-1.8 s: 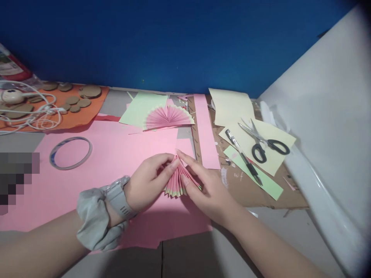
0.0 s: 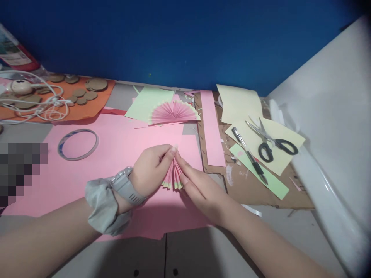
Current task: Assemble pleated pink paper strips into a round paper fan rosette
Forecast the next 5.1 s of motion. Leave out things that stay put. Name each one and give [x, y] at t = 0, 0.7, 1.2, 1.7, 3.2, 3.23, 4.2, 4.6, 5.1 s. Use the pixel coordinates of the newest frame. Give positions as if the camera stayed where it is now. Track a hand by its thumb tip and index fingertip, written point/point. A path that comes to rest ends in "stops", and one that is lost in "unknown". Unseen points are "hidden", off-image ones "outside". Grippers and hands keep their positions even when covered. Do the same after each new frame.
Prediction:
pink pleated paper fan with green edge: [173, 173] [176, 169] [177, 169] [177, 169] [180, 169] [180, 169] [178, 167] stops
left hand: [178, 148]/[174, 164] [174, 156]/[181, 163] [177, 156]/[185, 159] [175, 157]/[185, 156] [175, 167]/[182, 141] [176, 166]/[182, 141] [179, 159]/[187, 142] [178, 157]/[188, 143] [188, 162]/[192, 139]

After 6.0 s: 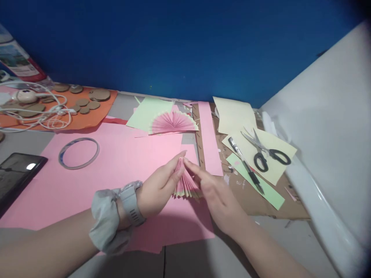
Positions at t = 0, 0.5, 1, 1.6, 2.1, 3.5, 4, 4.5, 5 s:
pink pleated paper fan with green edge: [185, 182] [185, 189] [179, 202] [180, 198] [172, 211] [182, 162] [192, 177] [193, 179] [191, 181]
left hand: [186, 166]/[188, 149] [194, 187]/[191, 157] [195, 201]/[194, 163] [194, 204]/[201, 169] [200, 193]/[206, 178] [187, 171]/[191, 166] [192, 175]/[198, 178] [190, 171]/[198, 167] [191, 176]/[200, 169]
right hand: [198, 181]/[183, 161] [194, 172]/[196, 183] [190, 185]/[197, 199] [189, 184]/[197, 201] [184, 191]/[193, 212] [195, 186]/[197, 194] [199, 173]/[198, 169] [200, 177]/[201, 165] [201, 168]/[200, 176]

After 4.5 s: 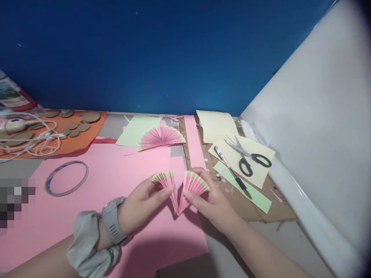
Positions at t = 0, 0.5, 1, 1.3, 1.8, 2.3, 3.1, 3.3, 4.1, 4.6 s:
pink pleated paper fan with green edge: [180, 192] [178, 195] [177, 191] [176, 196] [160, 184] [161, 184] [168, 188] [159, 177] [163, 169] [149, 169]
left hand: [176, 185]/[183, 180] [176, 190]/[185, 182] [177, 189]/[171, 193] [172, 181]/[175, 183] [158, 171]/[162, 172] [159, 173]/[163, 173] [167, 178]/[163, 164] [160, 167]/[157, 157] [171, 180]/[170, 178] [172, 182]/[172, 185]
right hand: [186, 190]/[187, 177] [186, 181]/[187, 188] [187, 184]/[183, 178] [191, 183]/[186, 191] [179, 196]/[174, 197] [180, 194]/[180, 196] [175, 202]/[173, 191] [172, 204]/[165, 191] [182, 198]/[180, 195] [188, 192]/[183, 183]

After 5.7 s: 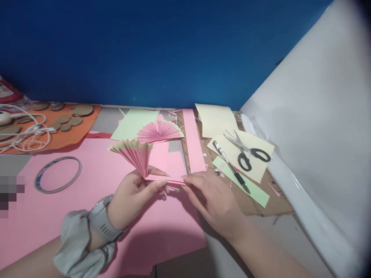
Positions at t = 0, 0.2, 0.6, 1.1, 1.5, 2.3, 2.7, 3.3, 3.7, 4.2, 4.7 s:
pink pleated paper fan with green edge: [144, 164] [144, 164] [145, 163] [147, 163] [151, 166] [153, 163] [153, 164] [155, 163] [156, 164] [160, 181] [160, 181]
thin roll of double-sided tape: [59, 174] [59, 174] [59, 174] [59, 174] [59, 174] [59, 174] [59, 174] [59, 174] [59, 174] [79, 174] [103, 173]
left hand: [168, 177]/[168, 182] [167, 177]/[168, 181] [167, 177]/[167, 180] [167, 178]/[168, 182] [169, 180]/[170, 184] [167, 175]/[167, 180] [167, 175]/[166, 180] [168, 176]/[167, 180] [167, 175]/[165, 178] [115, 168]/[98, 172] [101, 199]/[112, 193]
right hand: [188, 188]/[183, 179] [187, 188]/[183, 181] [188, 188]/[181, 184] [188, 188]/[181, 183] [187, 188]/[181, 186] [186, 185]/[186, 178] [186, 184]/[183, 182] [187, 185]/[183, 186] [187, 187]/[183, 191] [181, 186]/[176, 179] [177, 198]/[170, 199]

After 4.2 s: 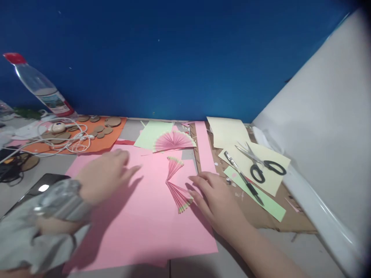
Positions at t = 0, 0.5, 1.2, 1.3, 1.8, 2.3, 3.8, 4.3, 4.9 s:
thin roll of double-sided tape: [113, 171] [133, 171] [185, 186] [194, 200] [195, 215] [190, 210] [186, 201] [183, 198] [187, 209]
left hand: [141, 169]/[128, 170] [131, 191]/[139, 189] [178, 193]/[185, 177] [186, 202]/[191, 197] [213, 254]/[210, 228] [191, 202]/[197, 207] [181, 188]/[189, 192] [183, 180]/[187, 186] [185, 198]/[182, 187]
right hand: [195, 190]/[191, 183] [192, 199]/[185, 199] [206, 188]/[194, 180] [207, 190]/[194, 181] [200, 202]/[191, 192] [202, 200]/[208, 215] [198, 201]/[197, 193] [200, 193]/[197, 179] [200, 198]/[202, 200]

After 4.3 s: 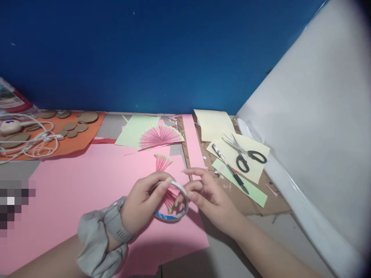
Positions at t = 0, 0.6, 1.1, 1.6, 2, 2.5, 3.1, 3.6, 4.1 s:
thin roll of double-sided tape: [170, 201] [175, 214] [172, 200] [148, 175] [149, 160] [152, 158] [154, 162] [153, 162] [145, 170]
left hand: [169, 181]/[174, 186] [172, 201]/[169, 189] [189, 215]/[189, 211] [163, 183]/[159, 187] [163, 169]/[159, 172] [167, 165]/[162, 169] [169, 170]/[165, 171] [167, 170]/[164, 171] [159, 180]/[157, 181]
right hand: [188, 193]/[184, 178] [188, 198]/[191, 200] [193, 193]/[197, 194] [176, 172]/[177, 176] [173, 163]/[172, 155] [176, 157]/[174, 158] [177, 160]/[177, 164] [176, 162]/[175, 164] [175, 164]/[174, 168]

